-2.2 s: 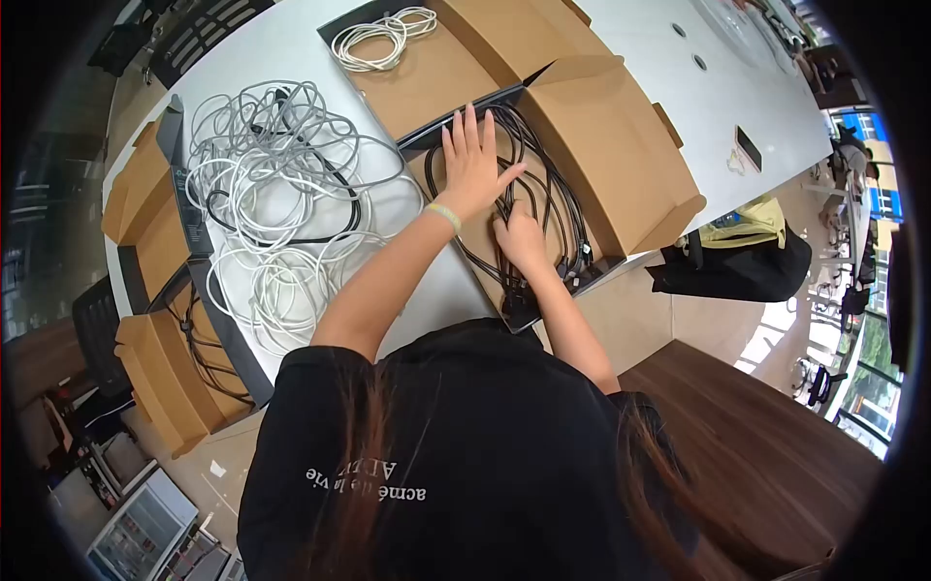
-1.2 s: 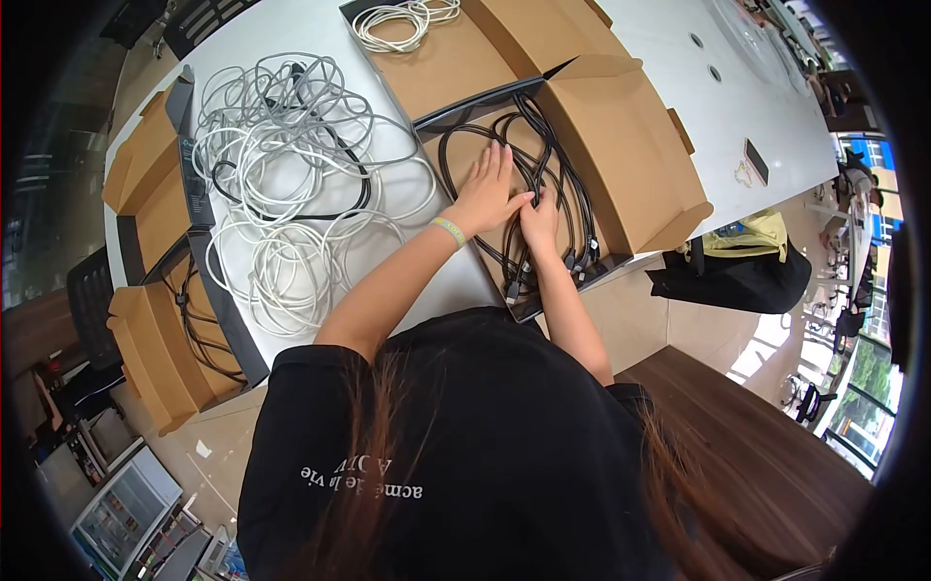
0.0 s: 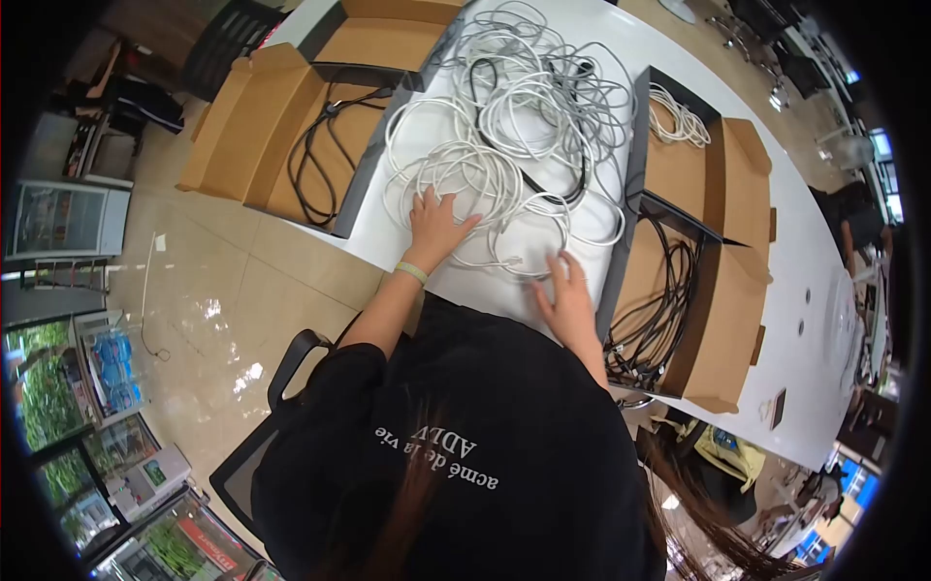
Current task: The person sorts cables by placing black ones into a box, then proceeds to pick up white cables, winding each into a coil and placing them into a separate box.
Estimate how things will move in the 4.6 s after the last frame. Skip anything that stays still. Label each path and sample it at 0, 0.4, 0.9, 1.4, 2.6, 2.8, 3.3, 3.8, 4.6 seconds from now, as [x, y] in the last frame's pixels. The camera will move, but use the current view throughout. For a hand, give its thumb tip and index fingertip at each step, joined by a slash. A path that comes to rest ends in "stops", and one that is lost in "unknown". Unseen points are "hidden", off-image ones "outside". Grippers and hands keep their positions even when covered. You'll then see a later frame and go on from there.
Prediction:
black power cable: [531, 153] [531, 153] [546, 136] outside [764, 231] [769, 256] [664, 274] [742, 318] [656, 356]
left hand: [475, 221]/[453, 196] [504, 188]/[504, 168] [574, 173]/[567, 163] outside [872, 224]/[853, 211] [876, 266]/[859, 249] [744, 277]/[744, 290] [831, 335]/[828, 347] [749, 293]/[729, 309]
right hand: [538, 285]/[553, 256] [543, 247]/[566, 219] [557, 269]/[562, 254] [562, 265]/[568, 249] [764, 282]/[779, 220] [768, 277]/[751, 275] [670, 331]/[662, 332] [699, 371]/[686, 371] [627, 414]/[625, 393]

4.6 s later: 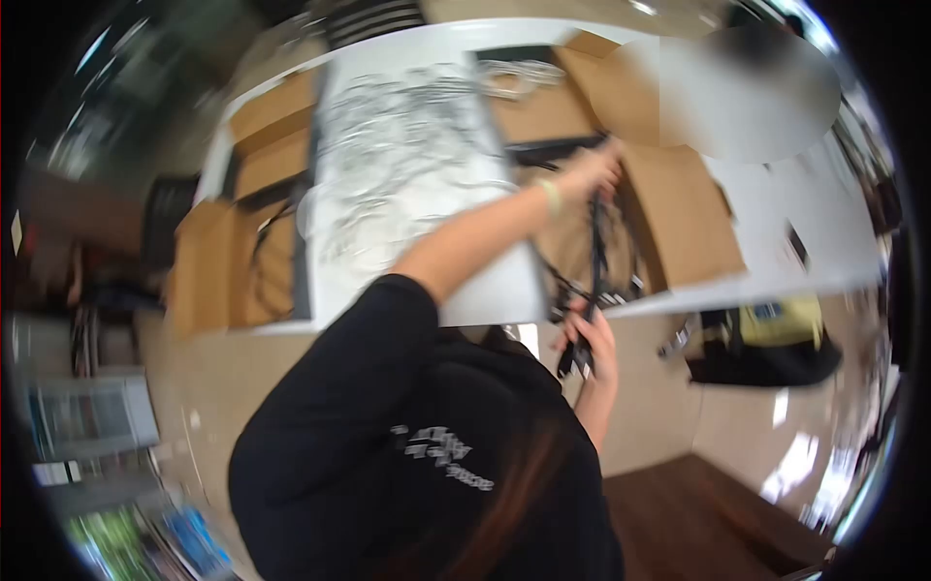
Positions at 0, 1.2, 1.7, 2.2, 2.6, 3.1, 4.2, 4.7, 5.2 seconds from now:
black power cable: [596, 261] [271, 245] [268, 258] stops
white network cable: [383, 237] [383, 237] [383, 237] [383, 237] [394, 241] [448, 244] [505, 279] [438, 243] [309, 268]
left hand: [619, 140]/[620, 170] [277, 238]/[275, 238] [291, 248]/[266, 234] [341, 275]/[343, 256] [416, 292]/[410, 284] [472, 223]/[480, 234] [167, 107]/[187, 131] [240, 208]/[256, 226] [204, 171]/[205, 200]
right hand: [581, 320]/[572, 305] [265, 286]/[270, 274] [255, 301]/[263, 280] [404, 303]/[413, 280] [460, 283]/[458, 267] [473, 298]/[476, 264] [606, 334]/[604, 350] [376, 281]/[392, 225] [302, 319]/[296, 295]

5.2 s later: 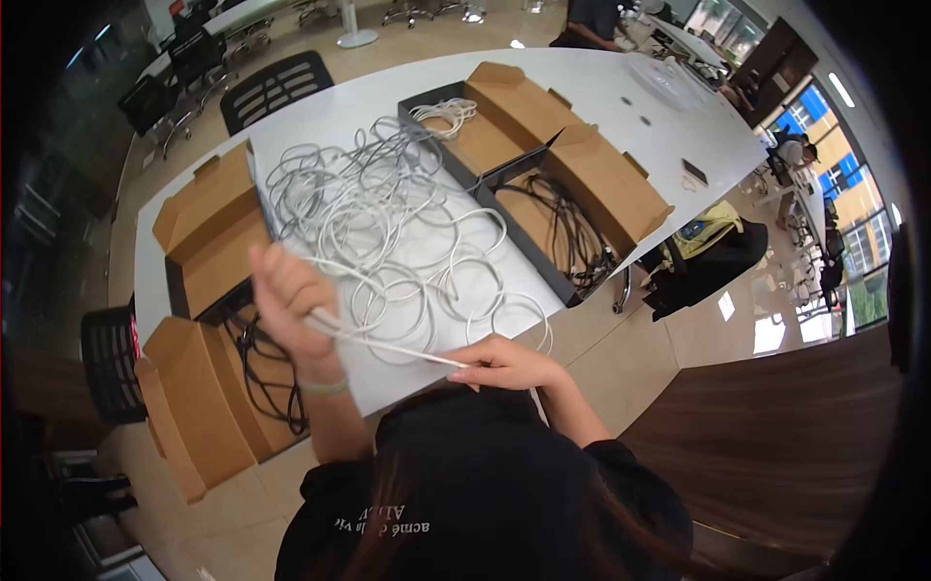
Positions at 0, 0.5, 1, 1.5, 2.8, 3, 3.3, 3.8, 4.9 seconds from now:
white network cable: [386, 341] [357, 338] [642, 242] [608, 227] [388, 247] [341, 261] [410, 264] [522, 294] [489, 248]
left hand: [253, 247]/[270, 286] [145, 349]/[213, 384] [665, 213]/[646, 245] [584, 186]/[584, 180] [387, 162]/[416, 175] [323, 180]/[352, 206] [400, 194]/[391, 214] [563, 235]/[548, 237] [523, 159]/[527, 181]
right hand: [456, 377]/[430, 360] [631, 268]/[627, 274] [664, 169]/[652, 168] [691, 177]/[686, 173] [514, 273]/[503, 266] [514, 282]/[499, 277] [550, 256]/[540, 241] [569, 238]/[574, 218] [541, 196]/[534, 212]

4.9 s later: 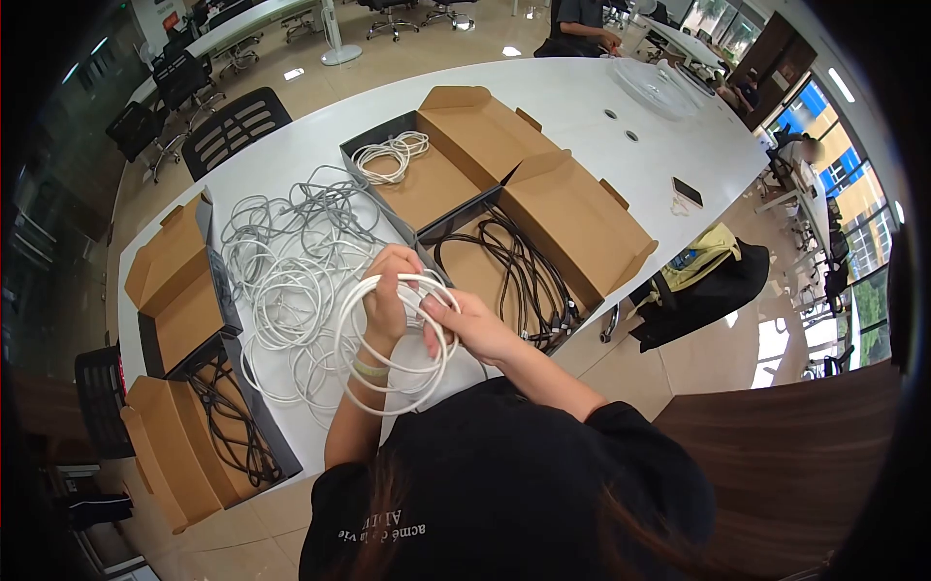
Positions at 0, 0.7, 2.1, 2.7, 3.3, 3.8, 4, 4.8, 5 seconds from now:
white network cable: [396, 341] [420, 333] [402, 323] [395, 373] [299, 405] [311, 366] [346, 350] [299, 297] [294, 287]
left hand: [390, 269]/[412, 283] [407, 309]/[408, 284] [419, 302]/[412, 264] [389, 333]/[360, 359] [223, 409]/[253, 444] [268, 368]/[278, 393] [327, 345]/[324, 367] [245, 320]/[261, 336] [227, 335]/[256, 366]
right hand: [430, 301]/[424, 319] [448, 309]/[448, 321] [422, 296]/[440, 309] [398, 369]/[386, 329] [399, 388]/[399, 364] [503, 262]/[515, 219] [534, 256]/[533, 219] [558, 273]/[556, 258] [533, 297]/[532, 278]

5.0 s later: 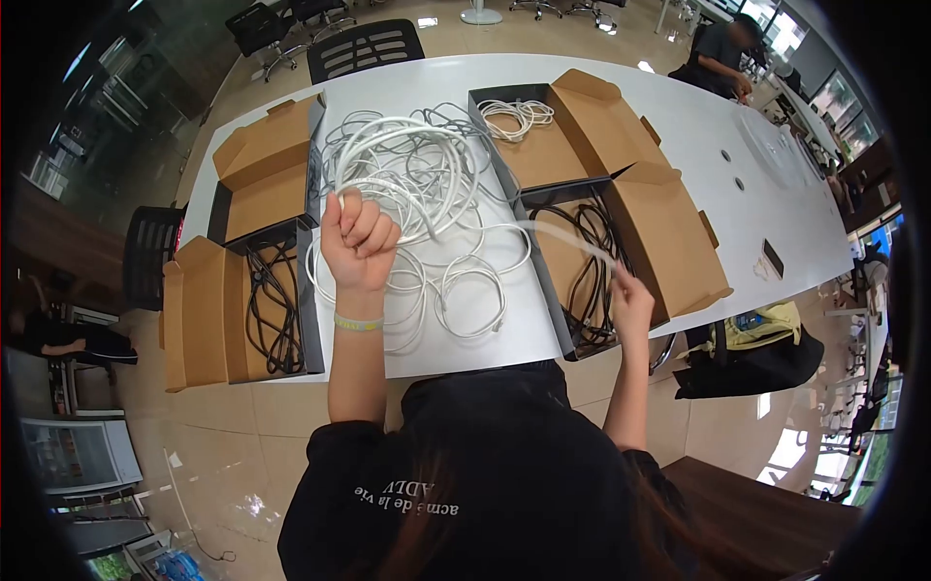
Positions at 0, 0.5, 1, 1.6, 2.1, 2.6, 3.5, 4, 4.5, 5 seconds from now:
white network cable: [404, 180] [415, 132] [431, 151] [497, 225] [535, 242] [580, 298] [531, 215] [558, 247] [562, 228] [563, 227]
left hand: [327, 191]/[343, 230] [405, 125]/[410, 159] [441, 180]/[453, 199] [526, 292]/[499, 268] [516, 269]/[500, 258] [570, 311]/[565, 299] [488, 204]/[492, 217] [536, 236]/[522, 263] [517, 195]/[525, 248] [503, 190]/[515, 229]
right hand: [614, 283]/[618, 265] [527, 346]/[513, 339] [578, 238]/[576, 237] [594, 256]/[583, 258] [618, 216]/[610, 221] [597, 232]/[592, 253] [544, 287]/[550, 278] [614, 256]/[618, 249] [567, 256]/[572, 234] [574, 241]/[579, 205]

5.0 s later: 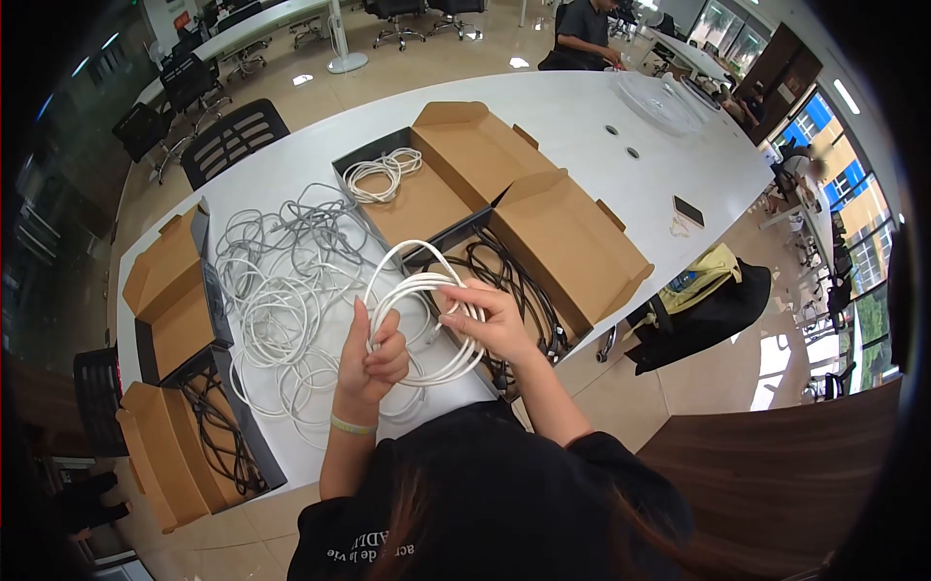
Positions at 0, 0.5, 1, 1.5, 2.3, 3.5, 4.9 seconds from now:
white network cable: [426, 317] [429, 347] [419, 336] [412, 337] [425, 367] [410, 331] [404, 354]
left hand: [356, 300]/[377, 339] [363, 384]/[413, 396] [416, 368]/[401, 338] [390, 323]/[382, 304] [404, 355]/[405, 355] [367, 319]/[379, 335] [381, 339]/[393, 346]
right hand: [444, 324]/[436, 287] [452, 320]/[440, 326] [455, 307]/[445, 306] [435, 321]/[433, 316] [454, 313]/[455, 308] [423, 322]/[440, 294] [452, 327]/[422, 335]

